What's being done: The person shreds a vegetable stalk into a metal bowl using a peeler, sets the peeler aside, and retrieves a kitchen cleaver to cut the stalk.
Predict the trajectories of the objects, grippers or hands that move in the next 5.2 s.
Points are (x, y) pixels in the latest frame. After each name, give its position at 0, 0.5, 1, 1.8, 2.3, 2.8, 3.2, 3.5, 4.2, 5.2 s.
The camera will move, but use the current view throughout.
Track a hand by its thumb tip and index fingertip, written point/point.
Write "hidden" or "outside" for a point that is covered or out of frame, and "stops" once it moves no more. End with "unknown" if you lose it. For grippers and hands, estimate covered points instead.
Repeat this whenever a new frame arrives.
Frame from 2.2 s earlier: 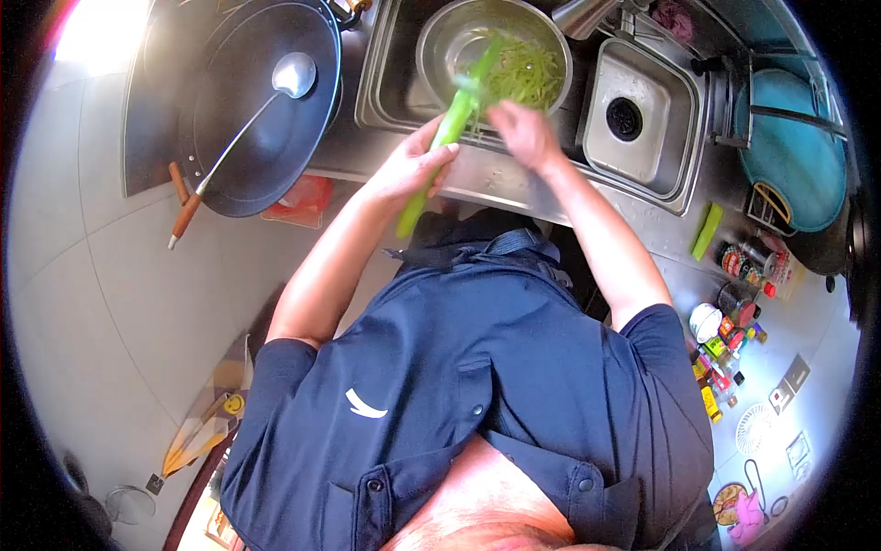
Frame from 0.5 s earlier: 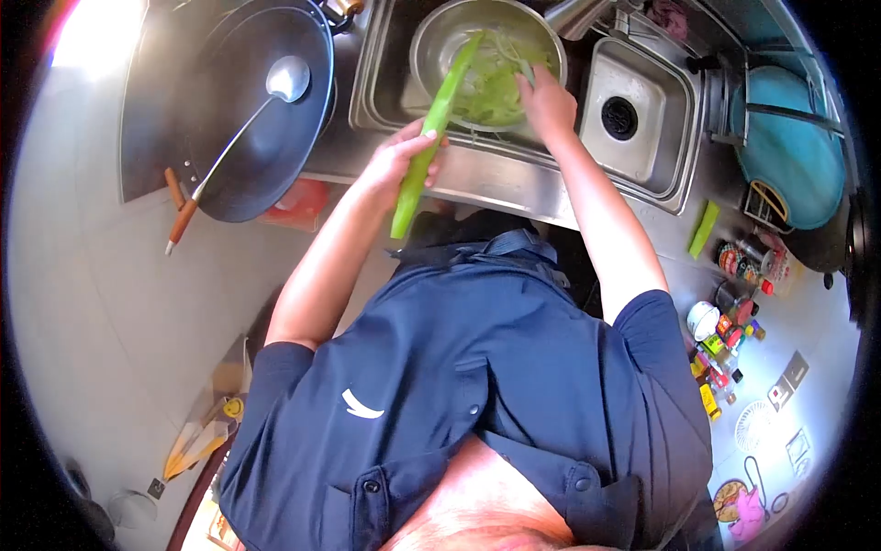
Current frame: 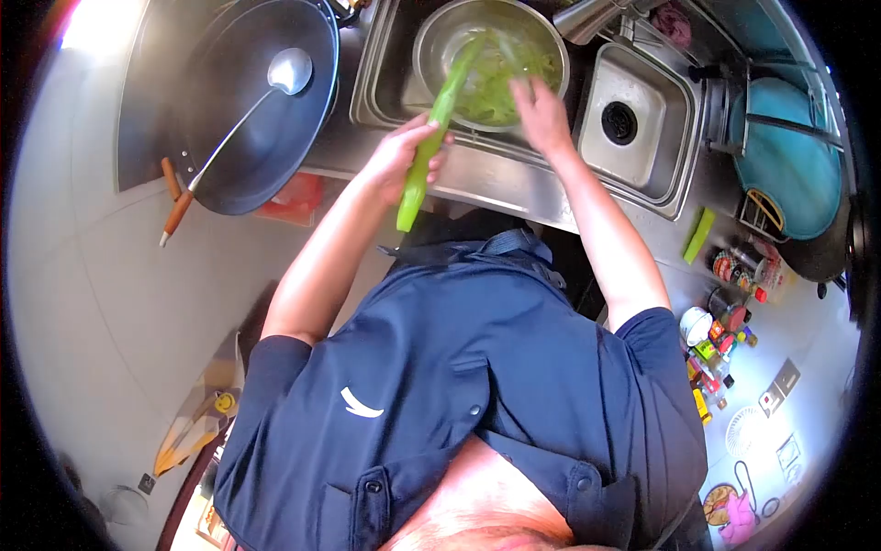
long green vegetable stalk: (435, 129) (446, 134) (428, 141) (433, 146) (433, 135) (431, 140) (428, 147) (423, 146) (431, 140) (426, 139)
pale green vegetable peeler: (518, 69) (457, 136) (528, 57) (540, 58) (457, 98) (468, 88) (497, 75) (532, 59) (445, 135) (443, 123)
left hand: (436, 127)/(448, 117) (456, 144)/(463, 116) (435, 151)/(443, 128) (434, 174)/(435, 135) (441, 154)/(444, 118) (438, 159)/(438, 125) (429, 171)/(431, 134) (425, 162)/(433, 137) (441, 149)/(451, 134) (437, 156)/(442, 119)
right hand: (512, 84)/(521, 81) (466, 149)/(469, 140) (525, 57)/(535, 66) (540, 57)/(549, 66) (462, 119)/(464, 114) (472, 109)/(469, 107) (501, 80)/(502, 84) (529, 63)/(533, 75) (450, 152)/(453, 146) (447, 140)/(458, 137)

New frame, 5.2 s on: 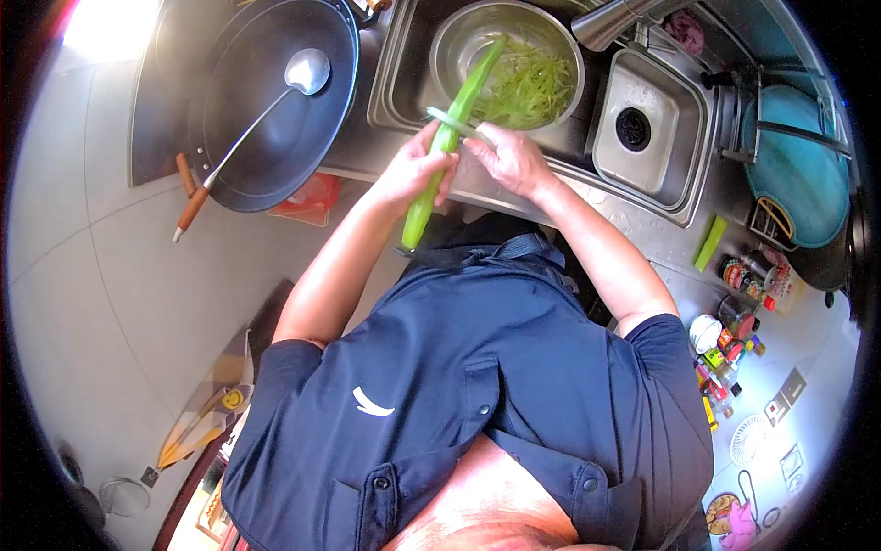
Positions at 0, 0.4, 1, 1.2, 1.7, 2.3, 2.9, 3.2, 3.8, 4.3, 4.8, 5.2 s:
long green vegetable stalk: (445, 142) (442, 153) (450, 144) (449, 145) (452, 159) (447, 142) (440, 147) (448, 144) (447, 160) (452, 142) stops
pale green vegetable peeler: (461, 127) (549, 61) (529, 75) (479, 111) (535, 75) (464, 135) (538, 66) (471, 118) (543, 69) (458, 145) (549, 65) (462, 133)
left hand: (456, 159)/(461, 123) (446, 186)/(448, 135) (445, 139)/(464, 127) (448, 135)/(467, 123) (449, 158)/(464, 136) (443, 134)/(461, 124) (431, 131)/(454, 132) (442, 120)/(462, 148) (437, 132)/(454, 168) (443, 121)/(462, 149) (434, 137)/(459, 146) (443, 127)/(458, 126)
right hand: (466, 143)/(476, 141) (543, 63)/(550, 77) (526, 88)/(528, 104) (483, 130)/(485, 126) (532, 78)/(534, 87) (470, 151)/(478, 147) (532, 76)/(541, 86) (478, 136)/(481, 131) (539, 75)/(544, 88) (470, 158)/(478, 156) (547, 65)/(556, 78) (470, 145)/(483, 147)

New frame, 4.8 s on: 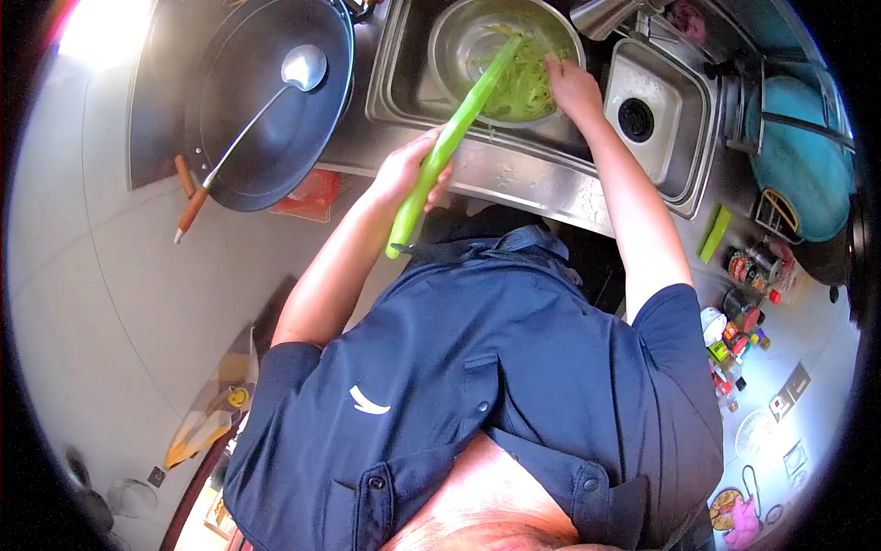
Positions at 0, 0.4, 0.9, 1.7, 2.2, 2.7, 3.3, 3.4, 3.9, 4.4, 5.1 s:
pale green vegetable peeler: (548, 55) (461, 126) (544, 53) (549, 60) (549, 64) (550, 65) (462, 130) (472, 114) (517, 68) (530, 63) (539, 62)
left hand: (431, 131)/(457, 139) (441, 121)/(456, 119) (429, 134)/(453, 137) (422, 128)/(445, 140) (429, 122)/(453, 136) (430, 117)/(454, 142) (440, 120)/(464, 121) (443, 126)/(466, 121) (437, 140)/(452, 125) (427, 148)/(453, 148) (432, 157)/(458, 148)
right hand: (546, 56)/(555, 68) (468, 138)/(482, 140) (539, 57)/(549, 66) (542, 64)/(550, 66) (549, 72)/(560, 64) (549, 68)/(563, 63) (468, 147)/(473, 140) (480, 134)/(484, 127) (519, 87)/(526, 84) (531, 72)/(537, 76) (538, 72)/(539, 75)

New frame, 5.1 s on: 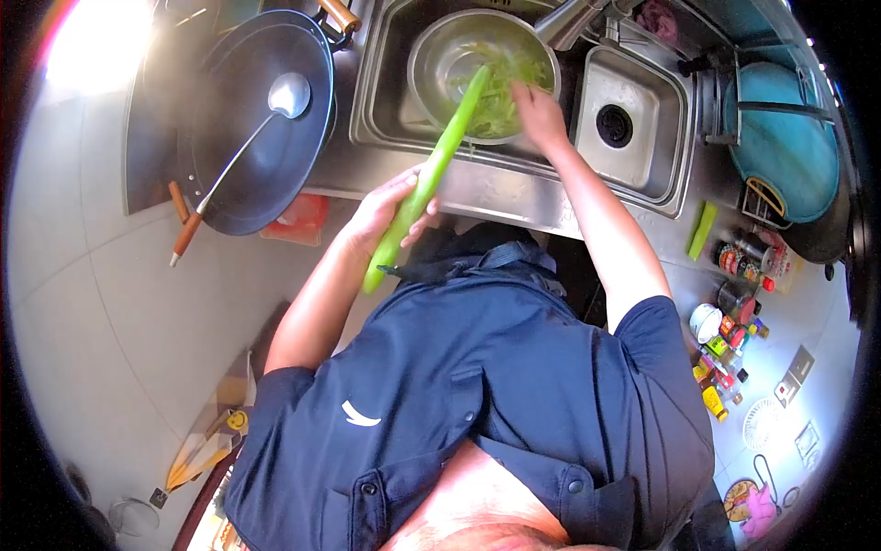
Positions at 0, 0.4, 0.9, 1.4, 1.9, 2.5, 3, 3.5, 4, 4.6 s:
long green vegetable stalk: (429, 176) (434, 168) (426, 179) (428, 167) (421, 167) (412, 165) (411, 166) (412, 165) (420, 168) (412, 166)
pale green vegetable peeler: (513, 77) (470, 132) (531, 83) (466, 125) (508, 91) (516, 66) (509, 61) (511, 67) (460, 121) (458, 115)
left hand: (413, 175)/(438, 166) (428, 178)/(432, 161) (420, 196)/(423, 176) (433, 175)/(433, 148) (424, 171)/(424, 152) (414, 166)/(418, 151) (414, 165)/(419, 150) (416, 159)/(417, 142) (428, 157)/(432, 137) (424, 154)/(427, 135)
right hand: (512, 87)/(514, 90) (475, 146)/(474, 128) (531, 83)/(530, 82) (471, 150)/(472, 133) (507, 107)/(508, 101) (532, 88)/(525, 52) (537, 80)/(518, 48) (509, 76)/(518, 60) (469, 138)/(473, 121) (469, 129)/(474, 113)

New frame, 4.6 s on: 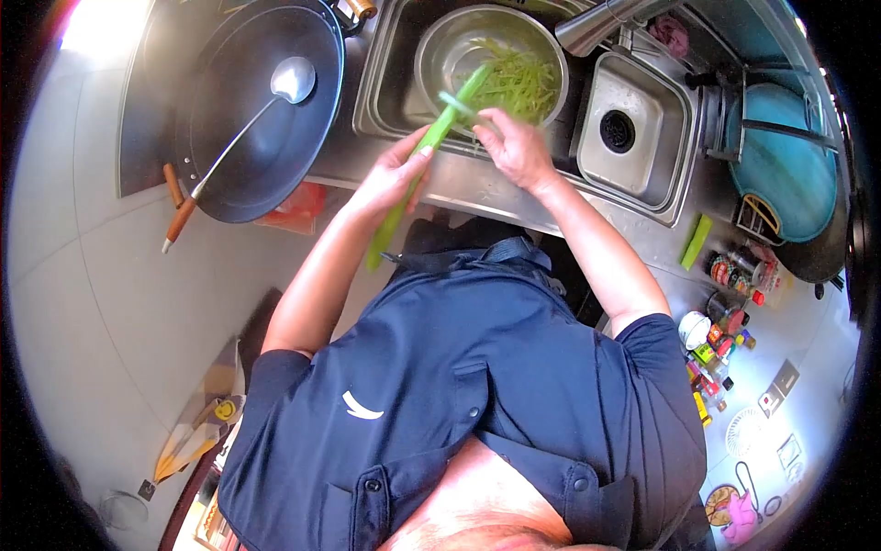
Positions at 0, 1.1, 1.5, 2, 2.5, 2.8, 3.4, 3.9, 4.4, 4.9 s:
long green vegetable stalk: (418, 161) (424, 175) (423, 180) (425, 179) (424, 176) (424, 185) (427, 178) (423, 173) (415, 174) (411, 177)
pale green vegetable peeler: (468, 112) (483, 110) (535, 86) (502, 96) (477, 126) (505, 100) (479, 124) (479, 123) (522, 97) (535, 93)
left hand: (432, 150)/(435, 130) (428, 154)/(445, 155) (431, 163)/(443, 157) (434, 165)/(448, 155) (429, 151)/(452, 153) (430, 160)/(458, 164) (437, 157)/(449, 155) (440, 164)/(440, 144) (435, 172)/(429, 147) (434, 172)/(430, 139)
right hand: (479, 127)/(484, 111) (487, 131)/(490, 116) (527, 97)/(535, 97) (500, 111)/(507, 109) (483, 144)/(485, 132) (503, 115)/(508, 113) (485, 143)/(487, 129) (489, 138)/(496, 128) (522, 116)/(526, 109) (526, 109)/(533, 112)

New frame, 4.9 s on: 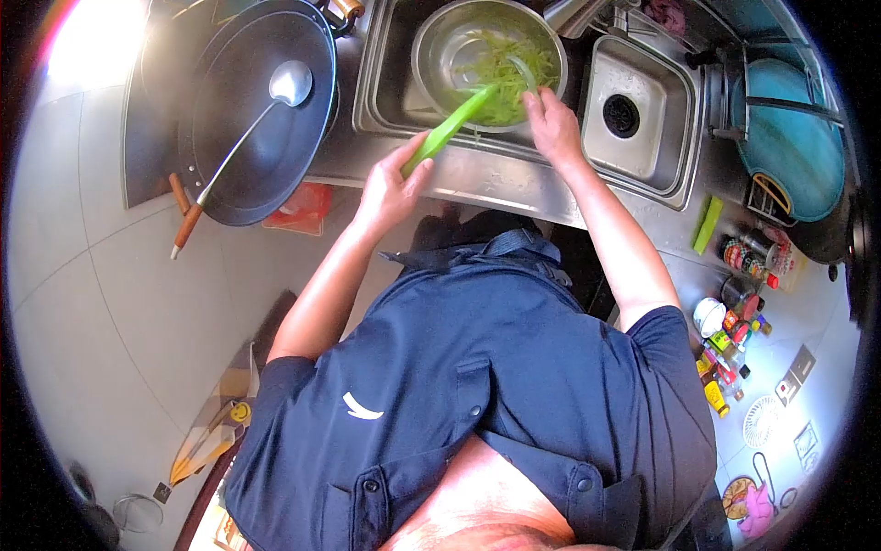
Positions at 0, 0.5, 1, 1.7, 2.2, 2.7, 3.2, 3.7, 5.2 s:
pale green vegetable peeler: (530, 80) (519, 90) (473, 117) (533, 88) (527, 77) (547, 67) (542, 70) (480, 104) (534, 91)
left hand: (432, 164)/(426, 132) (431, 161)/(425, 129) (432, 157)/(424, 127) (424, 152)/(419, 119) (438, 160)/(434, 139) (424, 156)/(436, 148) (426, 153)/(447, 150) (426, 151)/(447, 150) (441, 165)/(431, 135)
right hand: (522, 97)/(531, 99) (517, 106)/(526, 108) (477, 133)/(487, 120) (526, 95)/(534, 97) (504, 95)/(515, 79) (527, 77)/(537, 71) (523, 82)/(533, 82) (479, 118)/(488, 112) (531, 82)/(516, 93)

